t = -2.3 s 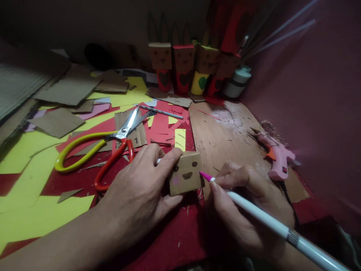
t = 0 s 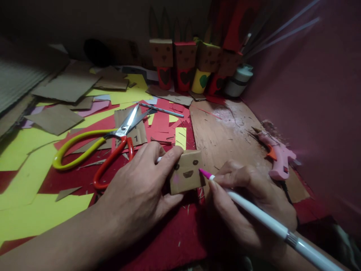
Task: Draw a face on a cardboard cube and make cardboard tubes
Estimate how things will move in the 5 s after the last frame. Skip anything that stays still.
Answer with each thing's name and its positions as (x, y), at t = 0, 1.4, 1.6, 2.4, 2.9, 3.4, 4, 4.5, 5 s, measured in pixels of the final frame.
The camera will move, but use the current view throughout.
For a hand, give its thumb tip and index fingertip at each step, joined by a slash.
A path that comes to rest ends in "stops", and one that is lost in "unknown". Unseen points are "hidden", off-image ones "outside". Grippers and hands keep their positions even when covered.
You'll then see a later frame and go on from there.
white marker with pink tip: (272, 224) (276, 228) (273, 226) (279, 227) (275, 228) (278, 227) (277, 228) (277, 225) (279, 228)

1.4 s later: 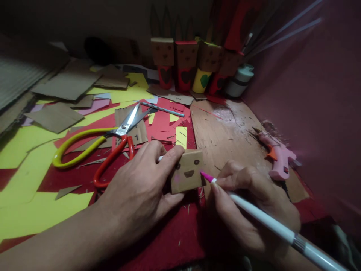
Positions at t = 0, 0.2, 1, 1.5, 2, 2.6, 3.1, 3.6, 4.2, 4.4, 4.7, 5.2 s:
white marker with pink tip: (278, 227) (274, 225) (280, 226) (276, 227) (279, 227) (278, 227) (278, 224) (280, 227) (280, 230) (276, 227) (277, 226) (285, 225)
right hand: (214, 187)/(220, 197) (214, 186)/(218, 196) (216, 186)/(222, 194) (215, 190)/(219, 199) (216, 187)/(219, 191) (214, 189)/(217, 197) (217, 185)/(219, 191) (218, 187)/(221, 195) (218, 190)/(219, 198) (216, 188)/(219, 194) (214, 188)/(216, 194) (223, 183)/(229, 179)

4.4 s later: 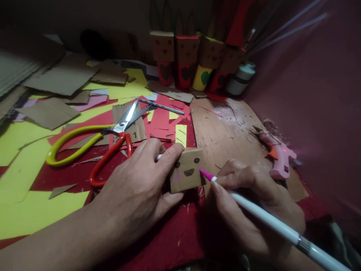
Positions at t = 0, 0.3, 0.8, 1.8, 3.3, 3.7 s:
white marker with pink tip: (281, 229) (282, 228) (293, 228) (310, 209) hidden hidden
pink marker's white cap: (160, 157) (161, 156) (157, 155) (146, 152) (179, 181) (177, 194)
left hand: (180, 181)/(183, 155) (178, 180)/(183, 154) (177, 180)/(182, 150) (154, 163)/(166, 140) (165, 197)/(185, 187) (164, 228)/(192, 203)
right hand: (217, 187)/(221, 194) (215, 188)/(218, 194) (225, 182)/(232, 178) (228, 174)/(233, 168) (212, 211)/(216, 213) (202, 232)/(210, 233)

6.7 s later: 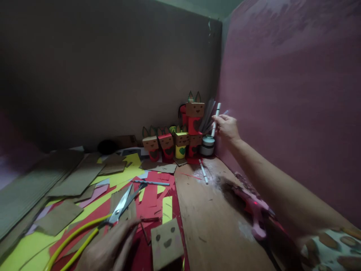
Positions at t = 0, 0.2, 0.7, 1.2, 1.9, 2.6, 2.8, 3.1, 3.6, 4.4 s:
cardboard cube with a drawn face: (168, 245) (168, 245) (168, 245) (168, 245) (168, 245) (168, 245) (168, 245) (171, 252) stops
white marker with green tip: (216, 120) (214, 133) outside hidden (229, 258) (167, 269) (162, 260) (134, 258) (137, 263) (136, 267)
green marker's white cap: (218, 108) (203, 123) hidden hidden hidden hidden hidden hidden hidden hidden
left hand: (135, 234)/(139, 223) (131, 231)/(135, 217) outside/(181, 268) outside outside/(149, 209) (172, 270)/(163, 231) (172, 268)/(164, 232) outside/(164, 234) outside/(165, 233) outside/(166, 236)
right hand: (214, 116)/(210, 119) (210, 128)/(205, 122) outside outside (197, 238)/(201, 230) (184, 256)/(189, 260) (183, 254)/(189, 255) outside outside outside

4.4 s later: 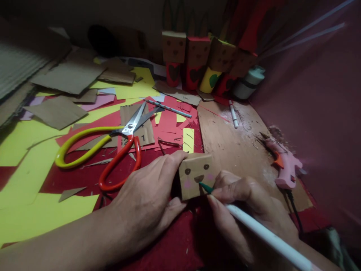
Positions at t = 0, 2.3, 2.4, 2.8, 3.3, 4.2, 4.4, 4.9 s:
white marker with green tip: (271, 239) hidden (275, 237) (274, 238) (274, 239) (277, 237) (278, 237) (291, 235)

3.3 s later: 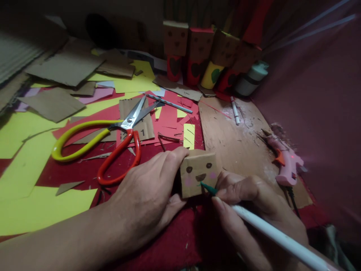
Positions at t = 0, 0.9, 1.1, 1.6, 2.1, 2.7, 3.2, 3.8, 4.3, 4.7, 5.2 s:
white marker with green tip: (278, 235) (281, 233) (282, 232) (295, 231) (300, 229) (302, 226) (303, 229) (288, 242) (232, 253) (237, 252) (249, 249)
left hand: (184, 188)/(191, 156) (181, 189)/(191, 158) (180, 189)/(192, 157) (182, 188)/(190, 155) (183, 187)/(189, 156) (185, 186)/(190, 156) (184, 187)/(191, 156) (181, 186)/(187, 148) (171, 189)/(186, 154) (172, 189)/(189, 155) (173, 190)/(191, 155)
right hand: (215, 202)/(225, 211) (219, 198)/(228, 209) (221, 197)/(229, 204) (234, 195)/(239, 204) (234, 191)/(239, 195) (231, 188)/(237, 190) (232, 190)/(238, 195) (231, 207)/(242, 205) (193, 214)/(195, 224) (198, 218)/(200, 222) (205, 209)/(207, 212)

